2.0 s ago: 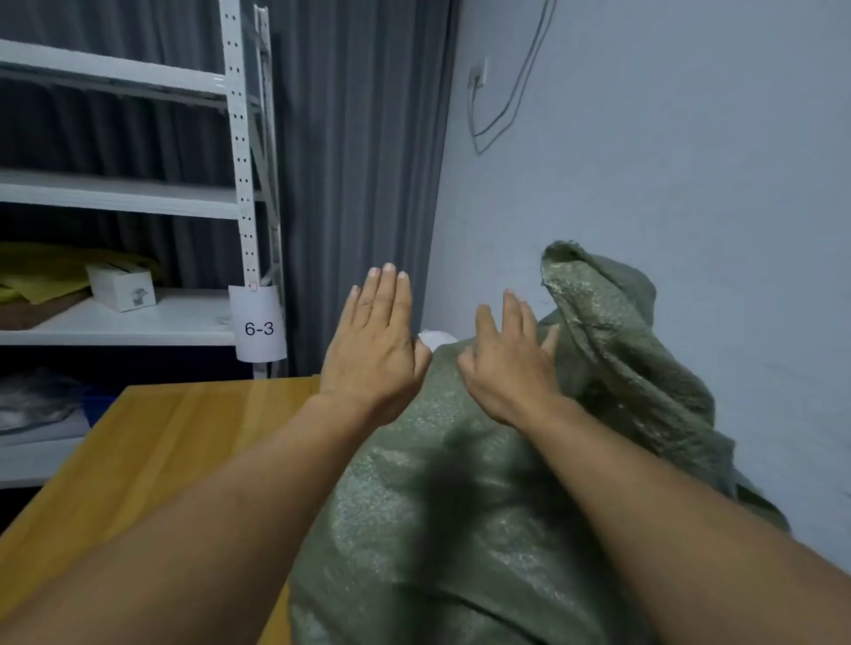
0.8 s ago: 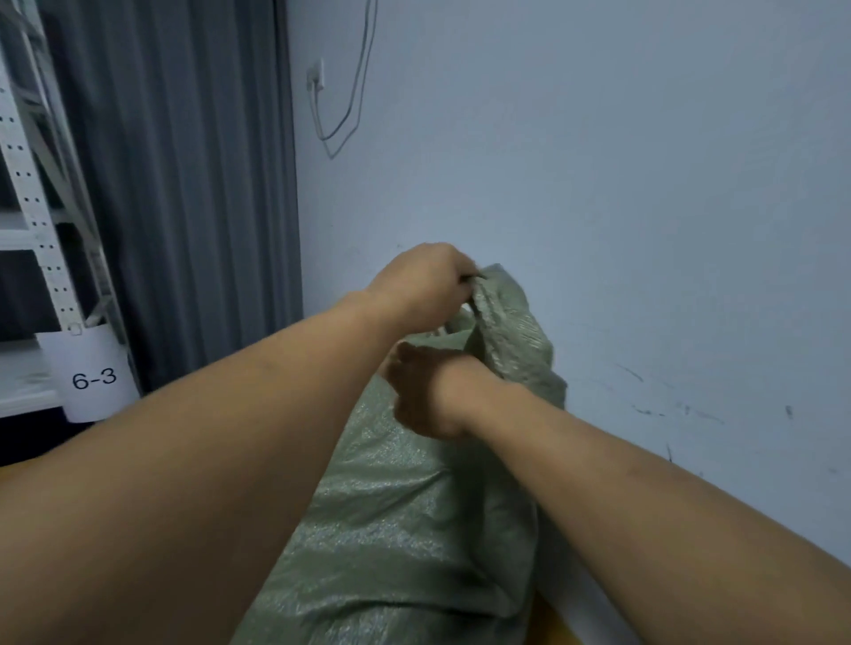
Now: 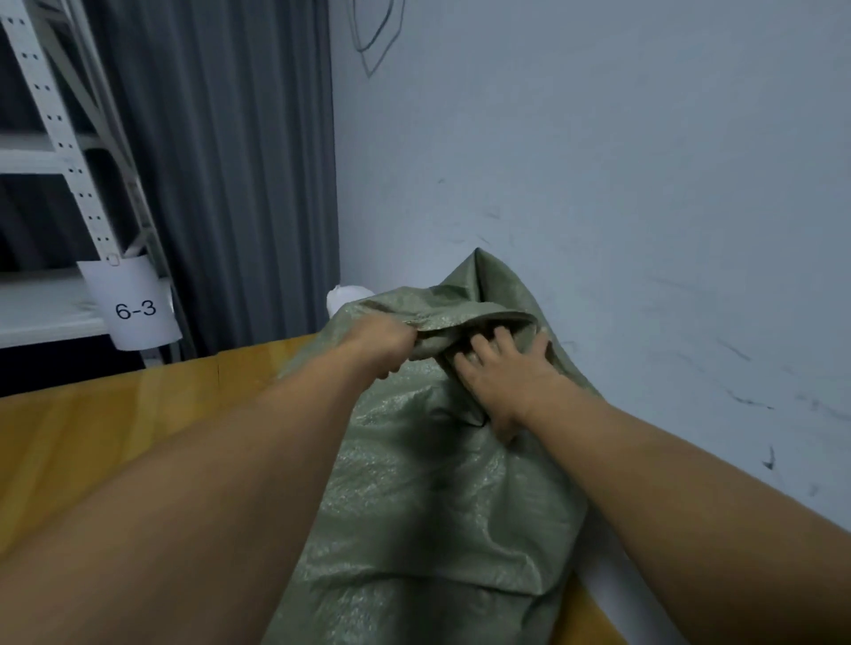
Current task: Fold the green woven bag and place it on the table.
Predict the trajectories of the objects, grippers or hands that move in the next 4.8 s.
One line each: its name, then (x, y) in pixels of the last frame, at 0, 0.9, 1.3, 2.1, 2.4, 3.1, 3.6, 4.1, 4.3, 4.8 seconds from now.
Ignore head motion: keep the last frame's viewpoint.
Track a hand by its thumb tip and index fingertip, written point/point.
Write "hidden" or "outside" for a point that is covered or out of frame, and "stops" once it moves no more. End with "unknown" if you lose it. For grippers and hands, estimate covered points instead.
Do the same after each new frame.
green woven bag: (445, 459) (418, 441) (399, 449) (237, 474) (21, 529) (44, 636) (125, 608) (129, 612) outside outside
left hand: (404, 333)/(403, 351) (312, 445)/(271, 412) (281, 423)/(287, 433) (43, 353)/(66, 349) outside outside (110, 511)/(102, 519) (102, 523)/(111, 508) outside/(4, 539) outside
right hand: (501, 429)/(458, 345) (377, 472)/(391, 414) (367, 471)/(369, 463) (175, 330)/(177, 361) (24, 280)/(13, 321) (126, 429)/(128, 444) (230, 496)/(259, 492) (130, 538)/(108, 474) (63, 573)/(55, 506) (46, 603)/(49, 548)

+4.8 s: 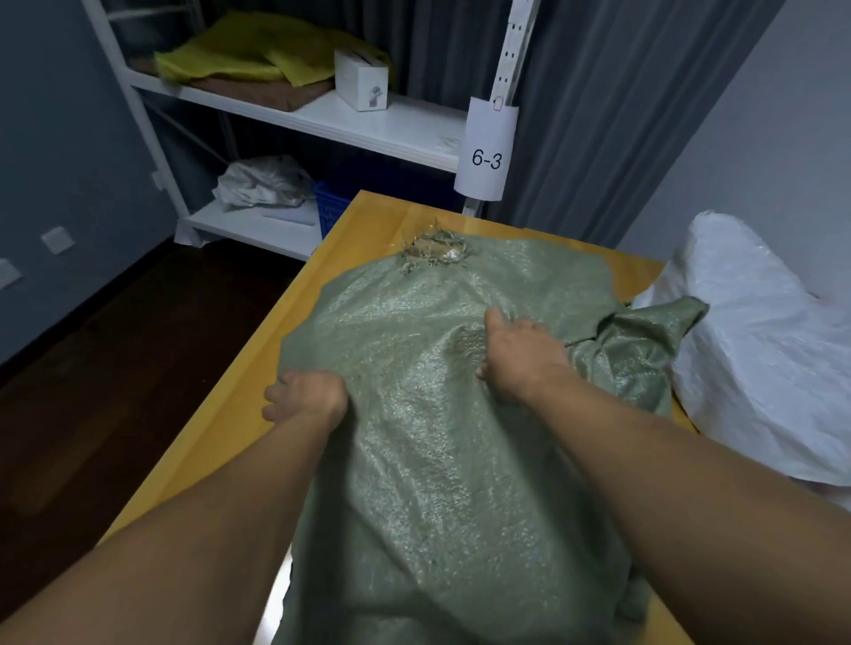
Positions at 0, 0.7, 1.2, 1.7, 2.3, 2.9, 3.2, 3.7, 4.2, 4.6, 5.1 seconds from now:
green woven bag: (445, 426) (473, 448) (512, 420) (574, 388) (632, 397) (608, 397) (616, 405) (675, 420) (704, 403) (712, 373) (668, 356)
left hand: (313, 376)/(281, 380) (336, 379)/(330, 385) unknown
right hand: (483, 369)/(495, 331) (550, 380)/(562, 352) (673, 344)/(650, 335) (692, 325)/(675, 320) (726, 332)/(712, 335) (763, 368)/(745, 367) (736, 348)/(751, 365) (842, 442)/outside outside (797, 205)/(788, 202) (715, 301)/(758, 244)

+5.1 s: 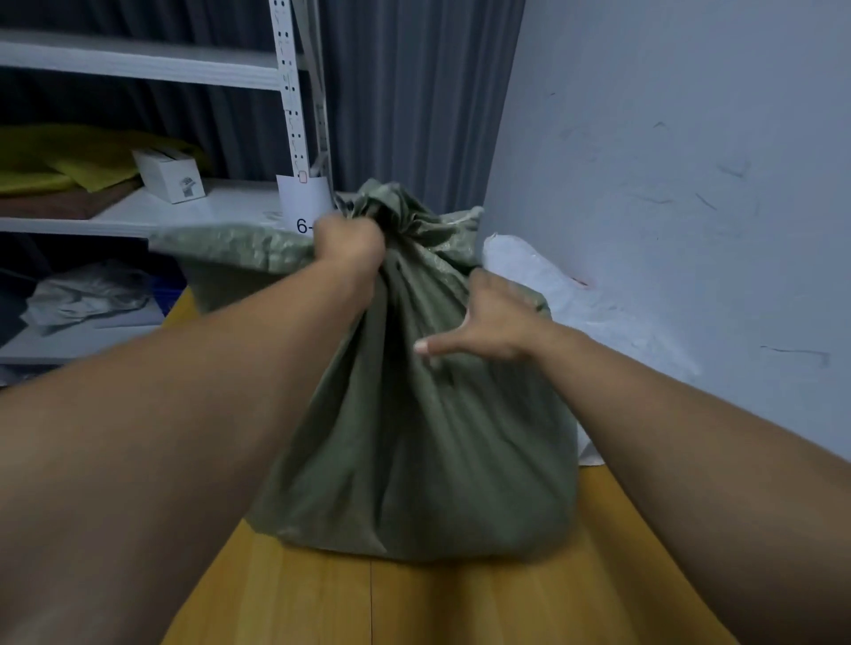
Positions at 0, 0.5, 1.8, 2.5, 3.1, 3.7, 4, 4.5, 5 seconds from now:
green woven bag: (412, 386) (390, 368) (410, 358) (403, 367) (403, 357) (402, 394) (402, 386) (402, 418) (400, 425)
left hand: (378, 228)/(375, 214) (380, 174)/(365, 195) (385, 256)/(382, 250) (413, 227)/(408, 231) (412, 290)/(404, 279) (370, 252)/(375, 265) (361, 208)/(374, 210) (360, 249)/(368, 256) (390, 263)/(394, 262)
right hand: (404, 338)/(455, 274) (415, 262)/(421, 260) (417, 325)/(434, 279) (419, 296)/(413, 288) (404, 211)/(397, 198) (409, 370)/(422, 302) (380, 341)/(411, 272) (396, 387)/(418, 308) (353, 385)/(367, 329)

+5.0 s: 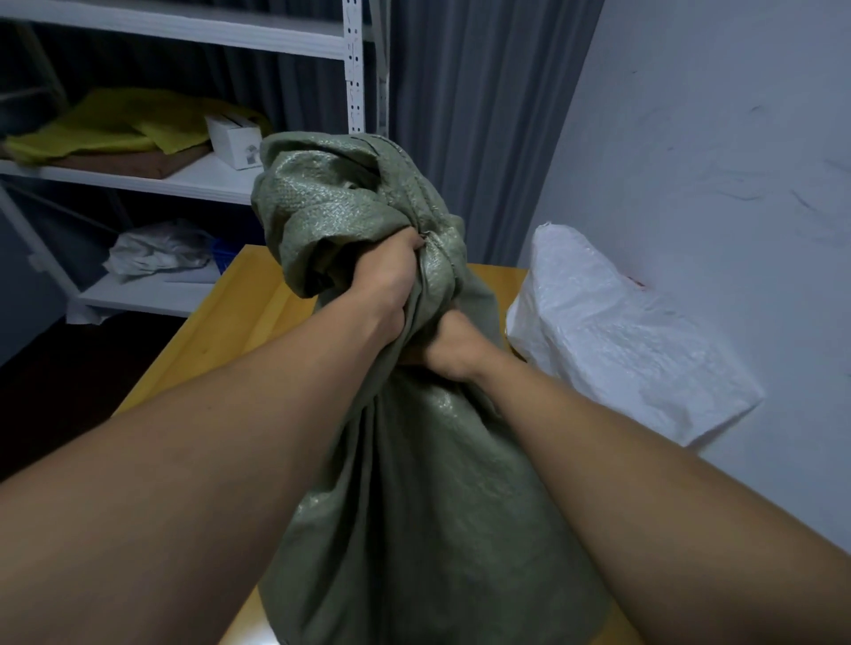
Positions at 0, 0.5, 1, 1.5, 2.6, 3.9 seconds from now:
green woven bag: (419, 406) (408, 400) (420, 367) (470, 322) (500, 294) (494, 297)
left hand: (424, 237)/(429, 238) (408, 225)/(421, 226) (421, 213)/(399, 225) (438, 254)/(400, 230) (518, 219)/(445, 199) (468, 231)/(467, 223)
right hand: (376, 359)/(397, 305) (394, 286)/(395, 268) (433, 255)/(430, 249) (507, 172)/(500, 159) (523, 135)/(500, 125) (531, 251)/(529, 248)

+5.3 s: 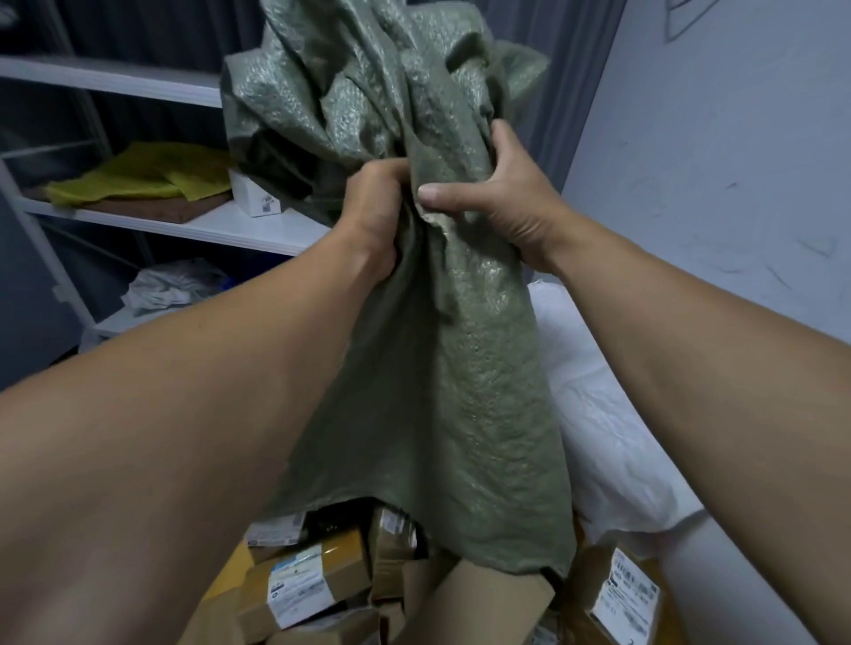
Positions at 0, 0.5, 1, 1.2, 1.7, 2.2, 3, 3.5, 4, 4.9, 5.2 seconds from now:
green woven bag: (432, 273) (424, 304) (409, 296) (410, 234) (491, 309) (491, 315) (392, 204) (382, 213) (420, 233) (235, 238) (183, 275)
left hand: (433, 178)/(449, 180) (376, 150)/(426, 149) (396, 154)/(443, 149) (382, 129)/(418, 135) (340, 128)/(304, 108) (432, 212)/(399, 112) (337, 79)/(351, 91) (313, 84)/(373, 108) (338, 133)/(339, 168) (226, 280)/(223, 268) (181, 297)/(204, 280)
right hand: (422, 197)/(454, 142) (383, 215)/(416, 140) (422, 195)/(439, 139) (449, 119)/(451, 62) (480, 134)/(449, 132) (444, 171)/(423, 133) (361, 222)/(401, 130) (389, 192)/(404, 118) (451, 178)/(443, 150) (206, 309)/(225, 214) (185, 346)/(179, 245)

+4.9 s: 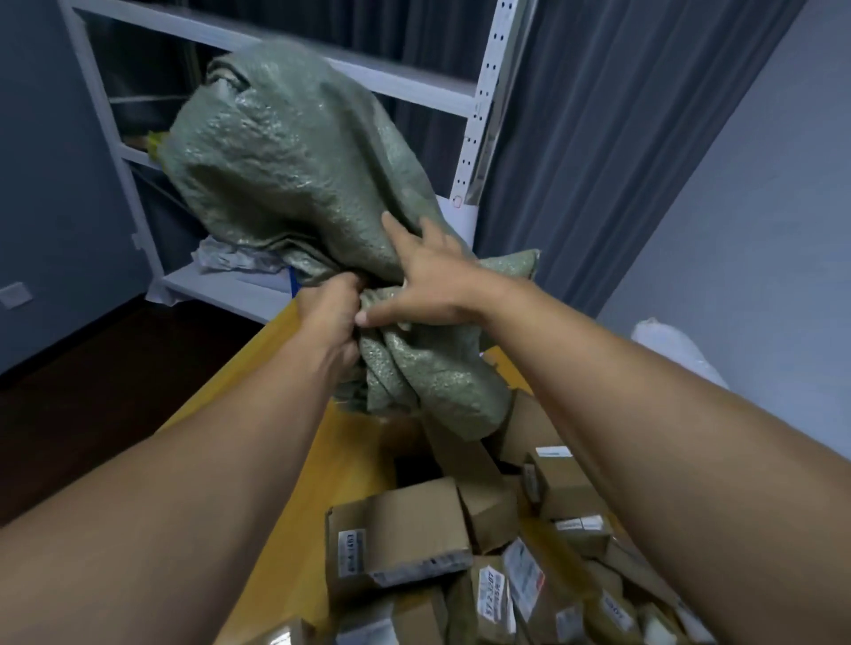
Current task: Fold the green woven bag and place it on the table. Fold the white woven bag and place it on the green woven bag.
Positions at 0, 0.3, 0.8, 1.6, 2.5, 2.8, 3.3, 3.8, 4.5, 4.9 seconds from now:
green woven bag: (359, 233) (299, 265) (350, 243) (417, 264) (380, 307) stops
white woven bag: (681, 356) (681, 356) (681, 356) (681, 356) (681, 356) (681, 356) (681, 356) (681, 356) (810, 464) (793, 467)
left hand: (367, 288)/(362, 272) (307, 295)/(333, 279) (324, 265)/(331, 261) (340, 292)/(342, 292) (355, 336)/(355, 330) (363, 328)/(362, 323) (434, 323)/(431, 316) (553, 351)/(539, 335) (664, 423)/(643, 400) (654, 430)/(633, 410)
right hand: (355, 325)/(382, 214) (310, 354)/(316, 237) (370, 243)/(356, 208) (404, 272)/(390, 235) (400, 338)/(404, 327) (414, 333)/(414, 330) (490, 346)/(495, 346) (646, 392)/(658, 390) (706, 431)/(745, 423) (701, 441)/(708, 446)

